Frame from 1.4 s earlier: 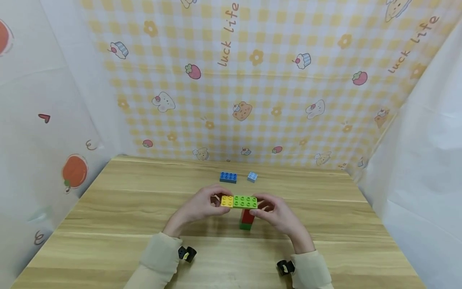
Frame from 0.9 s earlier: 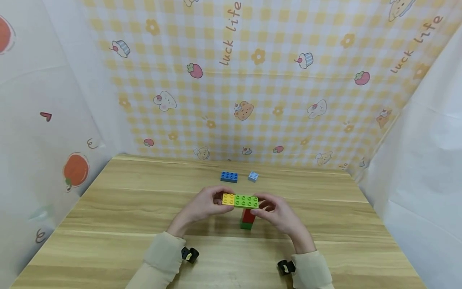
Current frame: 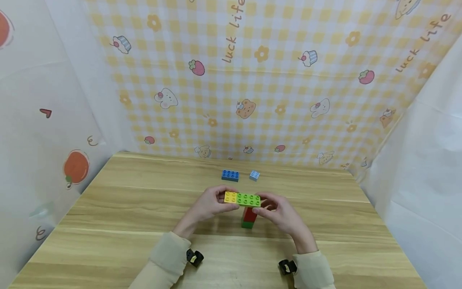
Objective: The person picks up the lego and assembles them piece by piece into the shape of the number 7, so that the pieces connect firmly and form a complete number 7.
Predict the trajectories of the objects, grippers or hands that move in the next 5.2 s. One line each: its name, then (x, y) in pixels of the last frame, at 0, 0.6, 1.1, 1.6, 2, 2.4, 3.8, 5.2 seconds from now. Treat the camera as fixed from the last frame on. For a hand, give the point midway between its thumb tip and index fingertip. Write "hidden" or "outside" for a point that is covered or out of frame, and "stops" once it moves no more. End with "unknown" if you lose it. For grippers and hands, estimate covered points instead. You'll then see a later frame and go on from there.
long blue lego brick: (230, 175) (230, 175) (230, 175) (230, 175) (230, 175) (230, 175) (232, 178) (255, 176)
right hand: (251, 205) (250, 205) (251, 205) (254, 200) (255, 179) (240, 176) (234, 180) (259, 181)

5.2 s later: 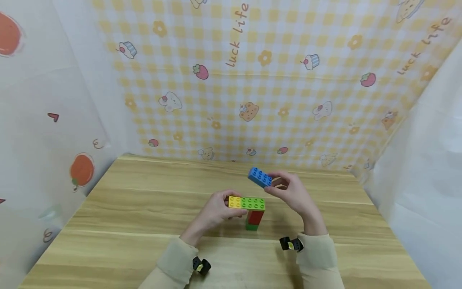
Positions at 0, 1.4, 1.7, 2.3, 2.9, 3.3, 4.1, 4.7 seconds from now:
long blue lego brick: (260, 177) (243, 199) stops
left hand: (242, 207) (243, 207) (243, 206) (243, 207) (243, 207) (243, 206) (240, 195) (239, 195)
right hand: (263, 182) (247, 203) stops

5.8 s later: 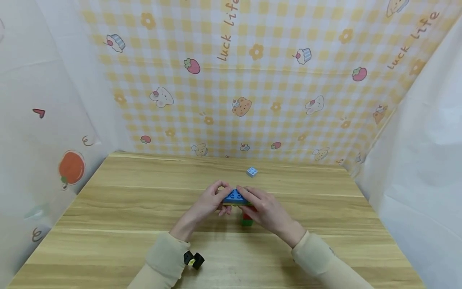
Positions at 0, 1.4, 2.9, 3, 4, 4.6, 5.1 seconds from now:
left hand: (230, 191) (229, 200) stops
right hand: (236, 201) (236, 201) (252, 172) stops

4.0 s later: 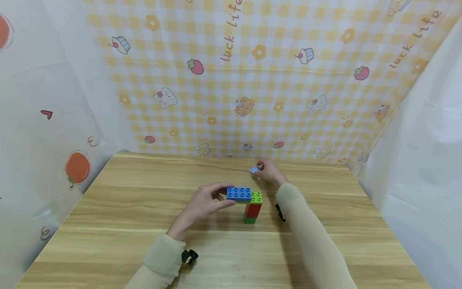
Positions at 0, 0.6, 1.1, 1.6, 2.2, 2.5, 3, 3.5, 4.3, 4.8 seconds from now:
small light blue lego brick: (255, 170) (256, 171) (259, 167) (260, 165) (259, 169) (261, 171) (263, 179) (263, 186) (261, 195) (259, 195)
right hand: (252, 170) (253, 173) (255, 170) (256, 167) (255, 172) (256, 174) (259, 182) (259, 190) (255, 199) (254, 199)

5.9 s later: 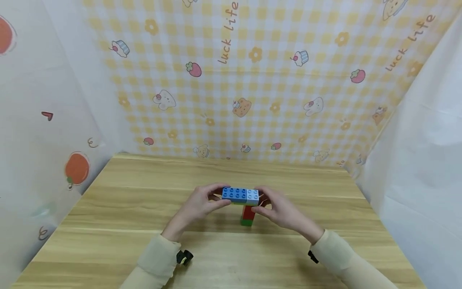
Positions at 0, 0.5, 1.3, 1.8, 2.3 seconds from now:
red and green lego stack with lime top: (248, 211) (248, 209) (241, 201) (242, 202) (241, 206)
yellow square lego brick: hidden (232, 196) (223, 184) (224, 188) (223, 192)
long blue lego brick: (234, 194) (233, 187) (230, 178) (230, 181) (231, 186)
small light blue lego brick: (253, 196) (251, 189) (242, 180) (242, 181) (242, 188)
left hand: (228, 196) (226, 188) (220, 179) (220, 183) (221, 187)
right hand: (248, 201) (248, 197) (240, 189) (240, 190) (241, 193)

